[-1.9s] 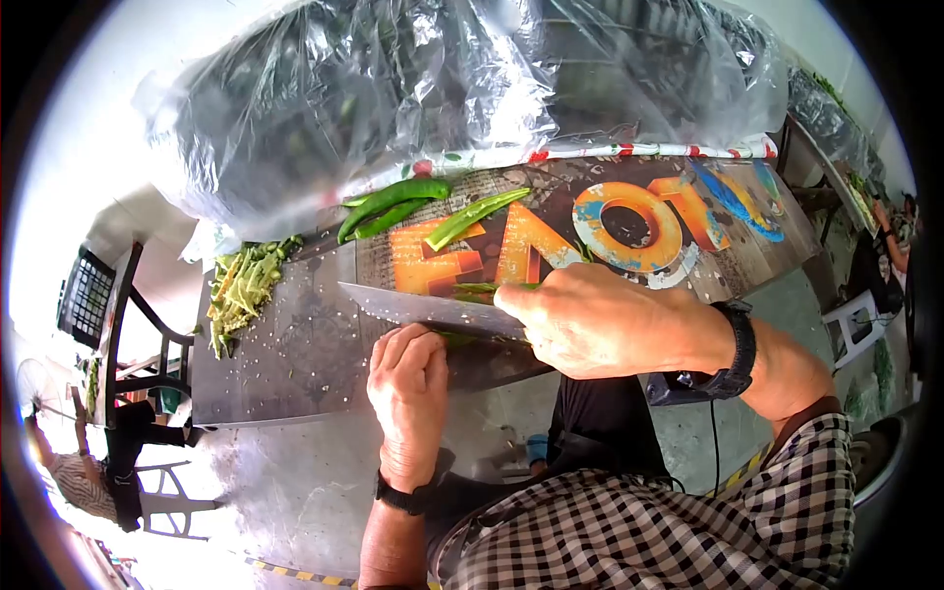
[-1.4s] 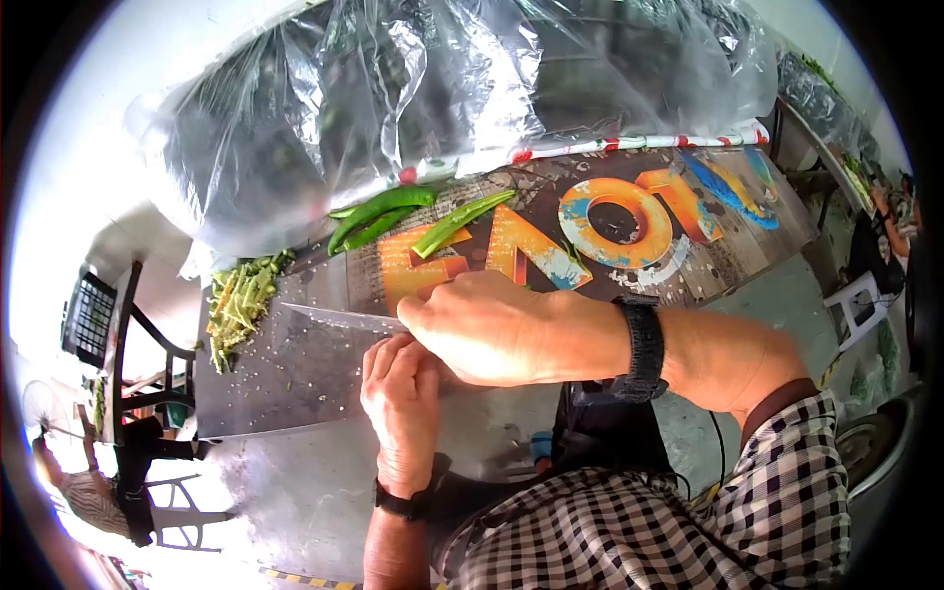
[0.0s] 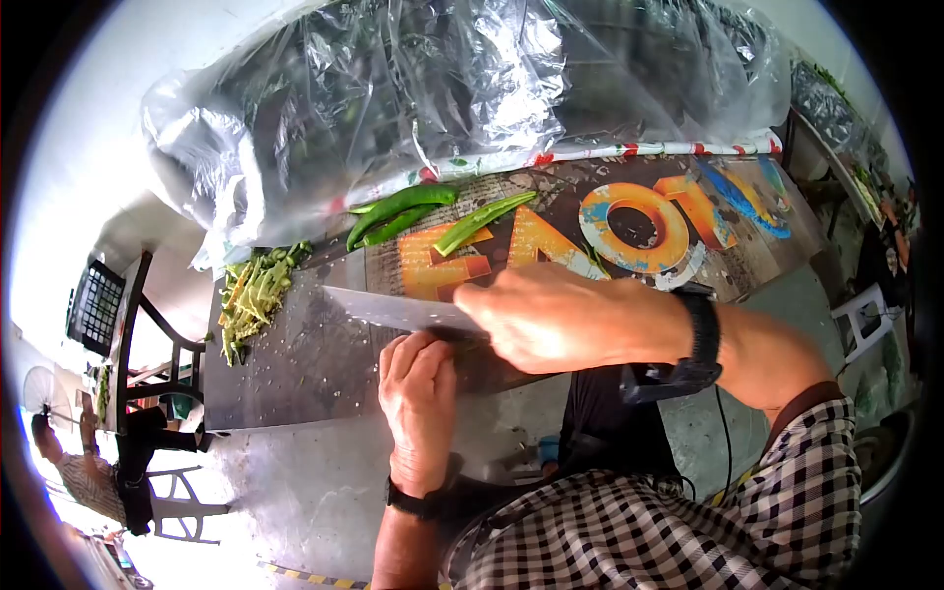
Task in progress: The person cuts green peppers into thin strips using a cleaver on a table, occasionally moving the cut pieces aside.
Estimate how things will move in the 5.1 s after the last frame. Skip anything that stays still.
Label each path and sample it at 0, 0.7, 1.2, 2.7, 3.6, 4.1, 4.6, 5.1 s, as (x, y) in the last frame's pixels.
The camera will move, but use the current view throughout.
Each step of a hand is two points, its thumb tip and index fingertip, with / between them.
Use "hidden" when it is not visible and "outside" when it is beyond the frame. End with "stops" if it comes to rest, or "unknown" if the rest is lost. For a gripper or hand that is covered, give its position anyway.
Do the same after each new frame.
steel cleaver with red handle: (417, 314) (442, 322) (399, 321) (378, 322) (435, 310) (420, 325) (351, 324) (445, 296)
left hand: (441, 357)/(443, 347) (440, 361)/(441, 351) (440, 361)/(440, 350) (438, 367)/(439, 357) (425, 371)/(425, 361) (427, 367)/(426, 358) (423, 370)/(422, 361) (441, 362)/(442, 354)
right hand: (497, 331)/(500, 320) (527, 342)/(527, 331) (484, 347)/(480, 328) (463, 347)/(460, 333) (520, 331)/(520, 322) (501, 349)/(506, 337) (425, 343)/(422, 329) (518, 319)/(521, 302)

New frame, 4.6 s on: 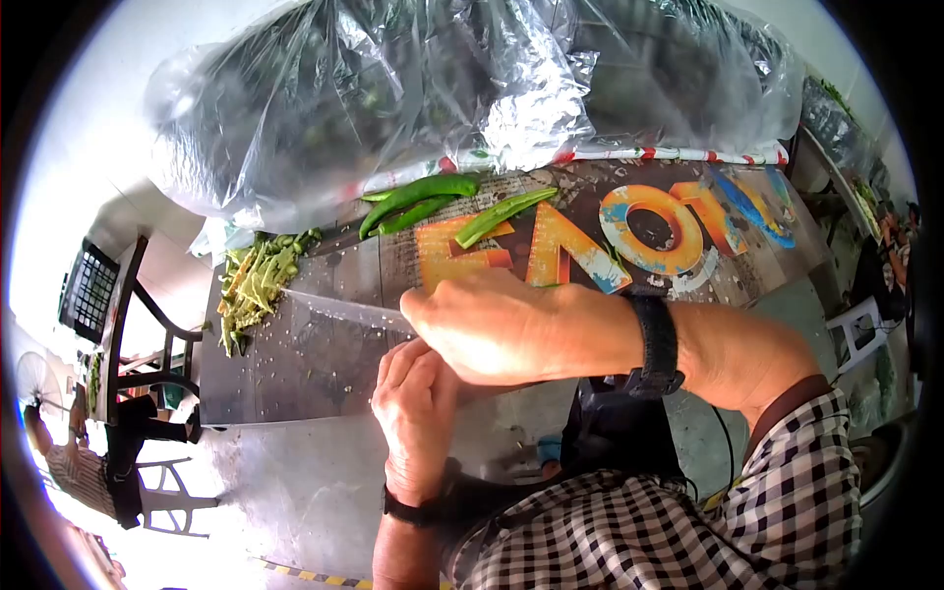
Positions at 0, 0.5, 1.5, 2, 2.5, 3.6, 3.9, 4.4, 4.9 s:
steel cleaver with red handle: (372, 316) (477, 288) (442, 324) (425, 313) (473, 304) (430, 315) (398, 320) (455, 321) (410, 317)
left hand: (443, 365)/(443, 356) (463, 357)/(466, 349) (457, 364)/(461, 350) (459, 360)/(461, 348) (438, 377)/(440, 364) (459, 366)/(462, 352) stops
right hand: (450, 337)/(447, 323) (550, 315)/(555, 298) (538, 347)/(537, 329) (512, 329)/(512, 318) (559, 317)/(561, 310) (522, 335)/(524, 323) (481, 335)/(485, 321) (544, 336)/(548, 325) (494, 336)/(496, 323)

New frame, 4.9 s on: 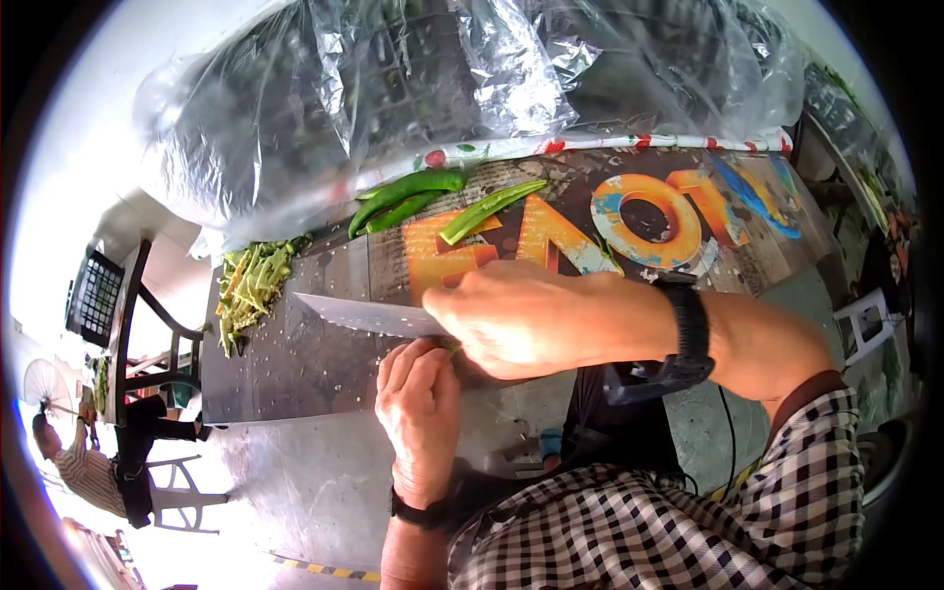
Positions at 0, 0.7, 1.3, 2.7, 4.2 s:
steel cleaver with red handle: (388, 319) (449, 305) (424, 324) (387, 327) (573, 303)
bunch of thin green pepper strips: (482, 286) (482, 286) (482, 286) hidden (536, 254)
left hand: (443, 364)/(444, 353) (428, 376)/(429, 363) (445, 372)/(446, 355) (441, 368)/(441, 356) (401, 291)/(402, 281)
right hand: (473, 336)/(475, 323) (536, 324)/(537, 316) (515, 339)/(517, 327) (479, 340)/(476, 330) (646, 305)/(630, 291)

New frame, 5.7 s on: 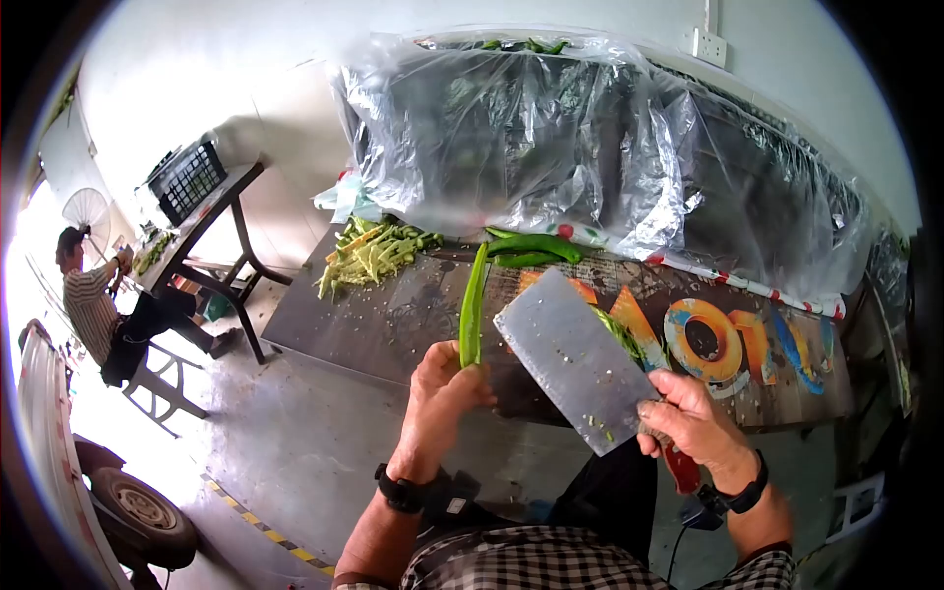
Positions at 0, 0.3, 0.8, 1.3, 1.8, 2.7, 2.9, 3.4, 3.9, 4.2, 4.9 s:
steel cleaver with red handle: (584, 367) (576, 374) (563, 379) (563, 376) (589, 383) (596, 388) (600, 391) (598, 393) (595, 394) (596, 393) (622, 360)
long green pepper half: (472, 310) (488, 317) (481, 317) (486, 317) (514, 330) (518, 328) (511, 337) (511, 359) (515, 357) (516, 356) (483, 353)
left hand: (475, 368)/(473, 351) (486, 369)/(480, 341) (479, 349)/(489, 340) (489, 342)/(503, 332) (497, 355)/(504, 368) (498, 350)/(513, 335) (503, 344)/(510, 323) (502, 343)/(487, 345) (502, 354)/(497, 345) (502, 347)/(501, 337) (459, 356)/(478, 338)
right hand: (640, 408)/(630, 408) (625, 412)/(610, 410) (611, 419)/(597, 413) (606, 426)/(595, 418) (638, 429)/(631, 408) (646, 428)/(630, 422) (643, 433)/(628, 431) (638, 431)/(628, 431) (635, 432)/(628, 427) (638, 432)/(626, 425) (665, 404)/(661, 382)

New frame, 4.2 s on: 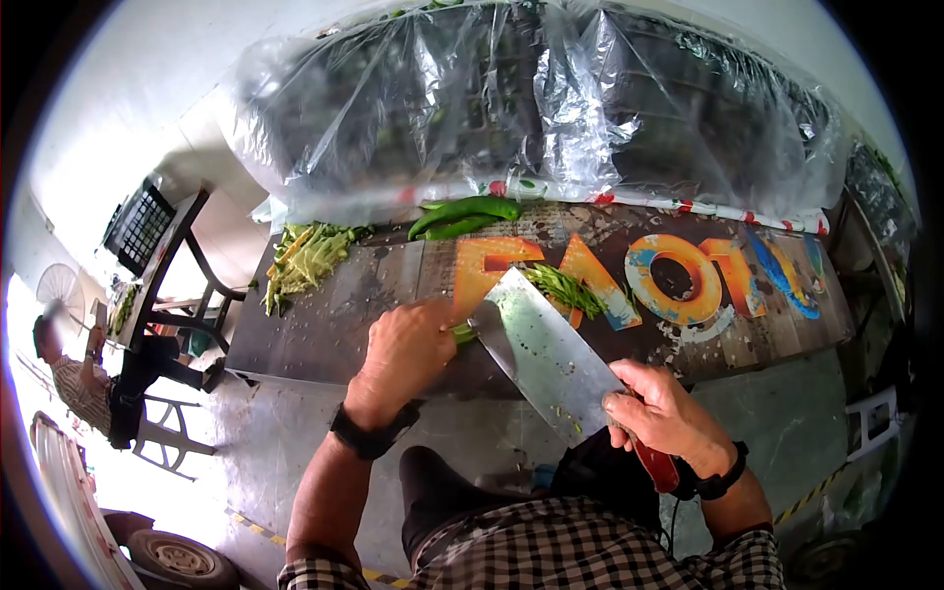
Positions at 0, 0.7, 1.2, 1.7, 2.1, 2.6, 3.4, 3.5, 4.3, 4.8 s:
steel cleaver with red handle: (552, 363) (569, 323) (531, 316) (566, 291) (595, 267) (595, 279) (408, 325) (482, 318) (568, 306) (540, 313)
long green pepper half: (460, 335) (419, 341) (402, 388) (409, 384) (398, 366) (398, 380) (335, 383) (365, 371) (490, 347) (471, 340)
left hand: (443, 329)/(441, 318) (395, 349)/(412, 325) (378, 403)/(391, 382) (386, 402)/(397, 380) (376, 377)/(387, 359) (395, 396)/(396, 365) (325, 410)/(327, 386) (344, 397)/(347, 374) (481, 357)/(494, 339) (492, 344)/(503, 334)
right hand: (606, 400)/(593, 393) (629, 367)/(621, 341) (593, 348)/(575, 320) (613, 315)/(594, 299) (648, 301)/(627, 281) (642, 307)/(626, 288) (447, 348)/(434, 330) (526, 339)/(504, 322) (635, 343)/(617, 311) (608, 342)/(596, 317)

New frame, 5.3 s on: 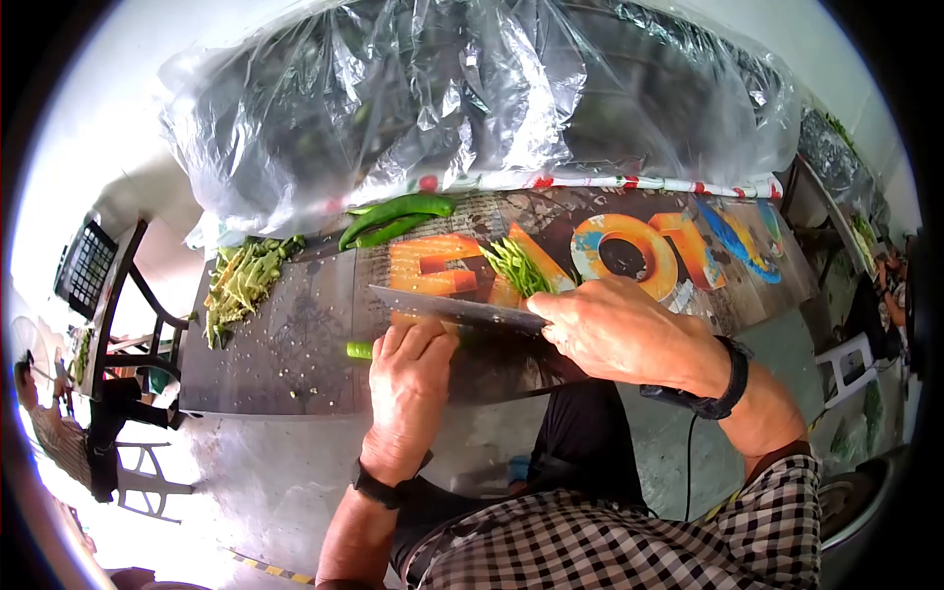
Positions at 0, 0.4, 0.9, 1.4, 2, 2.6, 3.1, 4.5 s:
steel cleaver with red handle: (475, 311) (474, 315) (472, 307) (490, 293) (474, 321) (405, 324) (472, 309) (449, 322)
left hand: (445, 359)/(453, 340) (447, 381)/(454, 349) (444, 365)/(453, 341) (454, 372)/(456, 340) stops
right hand: (551, 338)/(555, 320) (552, 341)/(558, 324) (547, 330)/(548, 313) (564, 316)/(569, 301) (553, 337)/(552, 323) (491, 329)/(481, 322) (548, 328)/(551, 319) (530, 342)/(527, 321)

